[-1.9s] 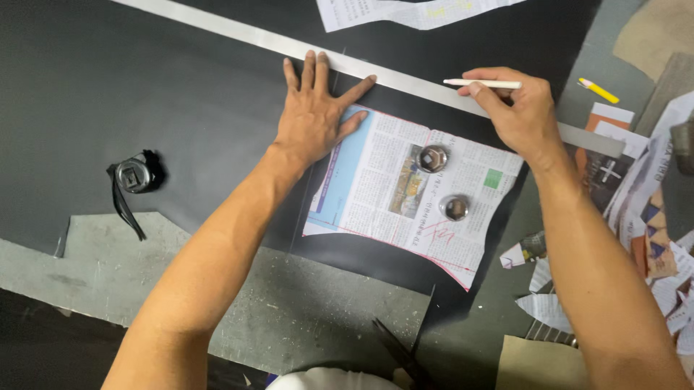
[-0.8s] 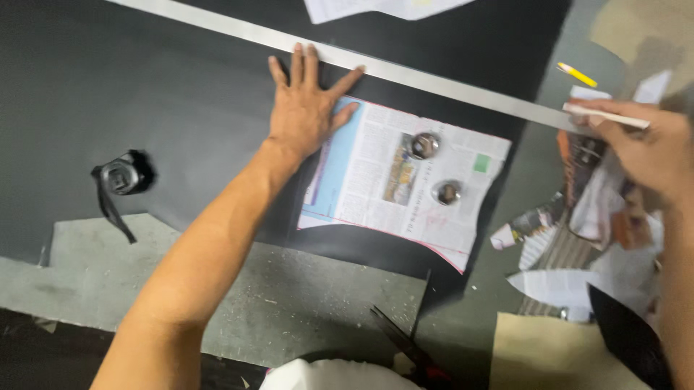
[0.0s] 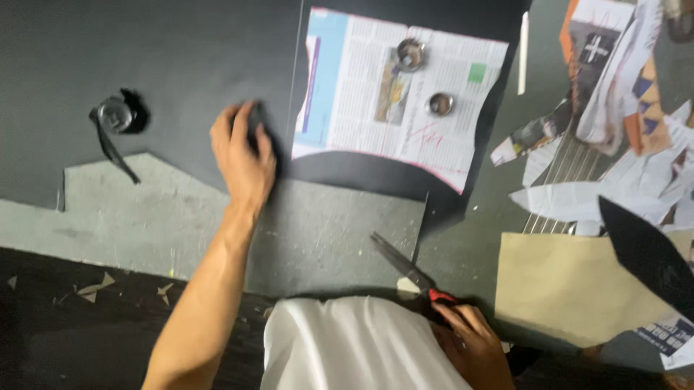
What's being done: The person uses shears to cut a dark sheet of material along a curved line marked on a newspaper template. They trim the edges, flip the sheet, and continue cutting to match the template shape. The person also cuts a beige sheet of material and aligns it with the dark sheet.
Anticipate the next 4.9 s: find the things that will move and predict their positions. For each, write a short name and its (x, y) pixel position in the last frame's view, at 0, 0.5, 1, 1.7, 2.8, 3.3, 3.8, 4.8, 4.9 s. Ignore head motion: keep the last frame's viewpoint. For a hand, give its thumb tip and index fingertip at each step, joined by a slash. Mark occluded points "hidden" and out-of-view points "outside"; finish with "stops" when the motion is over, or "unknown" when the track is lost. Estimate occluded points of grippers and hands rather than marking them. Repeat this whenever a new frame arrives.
shears with red and black handles: (421, 283) (412, 298) (353, 314) (268, 278) (264, 249) (264, 233) (262, 224) (230, 211) (230, 210)
large dark leather-like sheet: (201, 76) (191, 103) (183, 100) (155, 104) (156, 90) (150, 86) (145, 88) stops
left hand: (258, 131)/(251, 106) (238, 190)/(232, 174) (226, 211)/(226, 195) (208, 219)/(208, 204) (202, 211)/(201, 197) (199, 209)/(199, 193) (199, 211)/(196, 190) (180, 194)/(186, 187) (181, 193)/(186, 186)
right hand: (437, 330)/(437, 300) (424, 343)/(432, 311) (318, 371)/(329, 334) (221, 321)/(242, 303) (212, 282)/(235, 270) (212, 265)/(234, 257) (211, 258)/(233, 249) (167, 225)/(181, 225) (166, 223)/(181, 224)

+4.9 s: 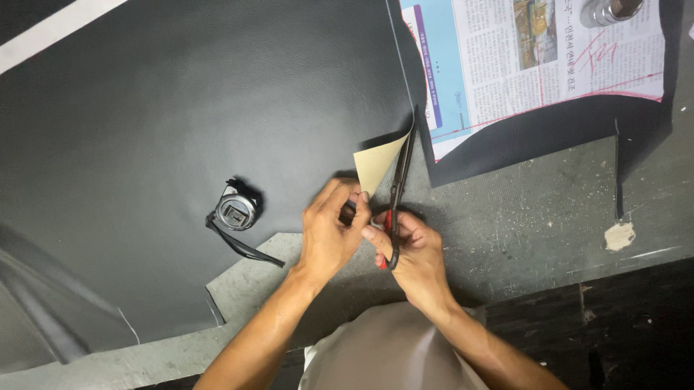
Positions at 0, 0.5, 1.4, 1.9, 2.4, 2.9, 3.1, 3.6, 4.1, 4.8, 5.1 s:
shears with red and black handles: (397, 192) (398, 190) (418, 165) (423, 149) (432, 134) (446, 116) (450, 107) (453, 91) (459, 82) (407, 89) (404, 82)
large dark leather-like sheet: (266, 128) (261, 127) (262, 117) (259, 117) (257, 114) (256, 110) (257, 110) (256, 107) (256, 103) (247, 110) (243, 109)
right hand: (365, 232)/(372, 226) (369, 229)/(376, 223) (396, 212)/(402, 203) (408, 200)/(413, 191) (419, 185)/(423, 178) (439, 171)/(445, 164) (444, 165)/(449, 155) (453, 151)/(464, 141) (457, 145)/(472, 136) (397, 138)/(400, 135) (396, 131)/(399, 128)

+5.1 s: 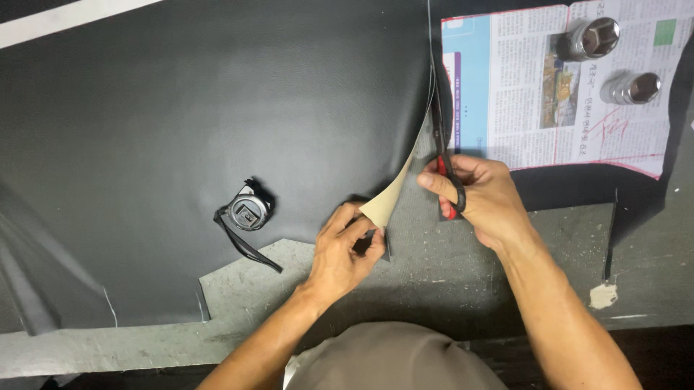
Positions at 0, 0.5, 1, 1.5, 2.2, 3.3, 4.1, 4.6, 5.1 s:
shears with red and black handles: (439, 135) (441, 111) (453, 83) (456, 85) (691, 203) outside outside outside outside
large dark leather-like sheet: (291, 132) (294, 134) (302, 138) (310, 143) (402, 75) stops
left hand: (380, 233)/(378, 223) (385, 238)/(381, 230) (393, 240)/(387, 237) (401, 238)/(395, 229) (603, 166)/(605, 147) (657, 127)/(659, 87) (659, 125)/(660, 83) (668, 122)/(669, 79) (667, 119)/(676, 79)
right hand: (422, 178)/(424, 174) (423, 151)/(427, 148) (430, 121)/(437, 125) (439, 126)/(444, 128) (683, 259)/(677, 238) outside outside outside outside/(693, 181)

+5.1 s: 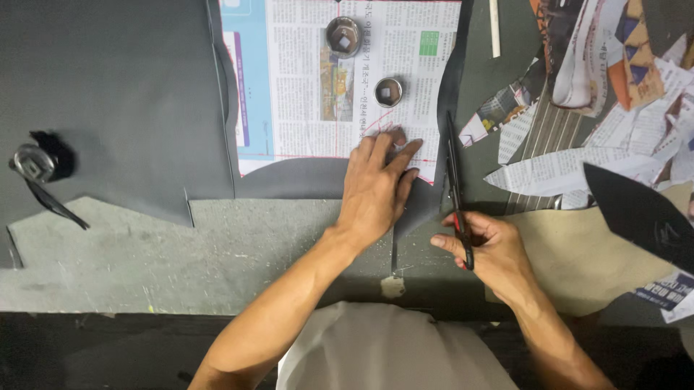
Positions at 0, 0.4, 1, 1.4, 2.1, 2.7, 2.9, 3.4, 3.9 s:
shears with red and black handles: (455, 195) (454, 190) (458, 182) (455, 171) (453, 160) (453, 144) (452, 144) (448, 137) (447, 135)
left hand: (411, 175)/(418, 143) (426, 121)/(435, 95) (423, 116)/(455, 51) (423, 118)/(456, 52) (423, 121)/(452, 55) stops
right hand: (438, 242)/(445, 228) (435, 233)/(440, 222) (434, 225)/(440, 216) (429, 212)/(434, 207) (426, 199)/(430, 201) (421, 181)/(425, 182) (420, 178)/(424, 180) (415, 168)/(419, 175) (413, 166)/(417, 175)

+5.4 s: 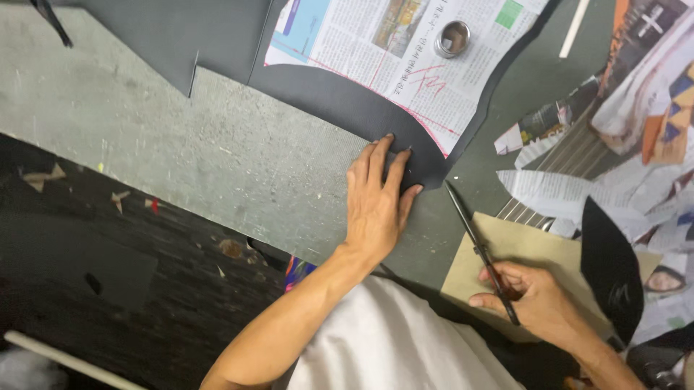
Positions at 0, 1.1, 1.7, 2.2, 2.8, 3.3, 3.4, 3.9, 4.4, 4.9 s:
shears with red and black handles: (479, 248) (475, 243) (474, 233) (476, 225) (471, 212) (474, 207) (477, 208) (478, 195) (477, 179) (472, 168)
large dark leather-like sheet: (184, 27) (246, 60) (241, 59) (241, 53) (239, 53) (237, 53) (239, 51) (239, 46) (235, 41) (230, 43)
right hand: (475, 304)/(482, 284) (467, 294)/(475, 279) (467, 288)/(478, 274) (471, 282)/(479, 265) (471, 270)/(476, 255) (471, 263)/(479, 249) (471, 262)/(480, 249) (483, 251)/(485, 232) (486, 238)/(489, 218) (481, 222)/(491, 203)

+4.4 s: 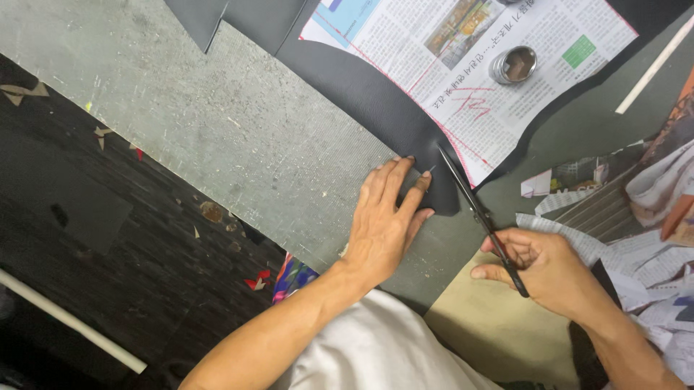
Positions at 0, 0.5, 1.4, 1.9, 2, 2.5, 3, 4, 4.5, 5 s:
shears with red and black handles: (480, 213) (480, 203) (482, 174) (481, 157) (476, 151) (465, 132) (466, 116) (463, 87) (459, 74) (449, 62)
large dark leather-like sheet: (260, 19) (259, 22) (263, 21) (269, 16) (273, 17) (268, 14) (269, 11) outside outside outside
left hand: (430, 216)/(428, 176) (430, 214)/(428, 175) (435, 214)/(433, 173) (437, 211)/(434, 170) (437, 211)/(434, 170) (439, 212)/(436, 171) (445, 213)/(441, 172) (449, 209)/(443, 166) stops
right hand: (477, 276)/(483, 255) (476, 261)/(490, 242) (483, 234)/(497, 216) (487, 216)/(502, 194) (482, 211)/(494, 192) (477, 194)/(489, 177) (481, 179)/(497, 156) (495, 149)/(506, 120) (495, 136)/(506, 108) (484, 126)/(495, 96)

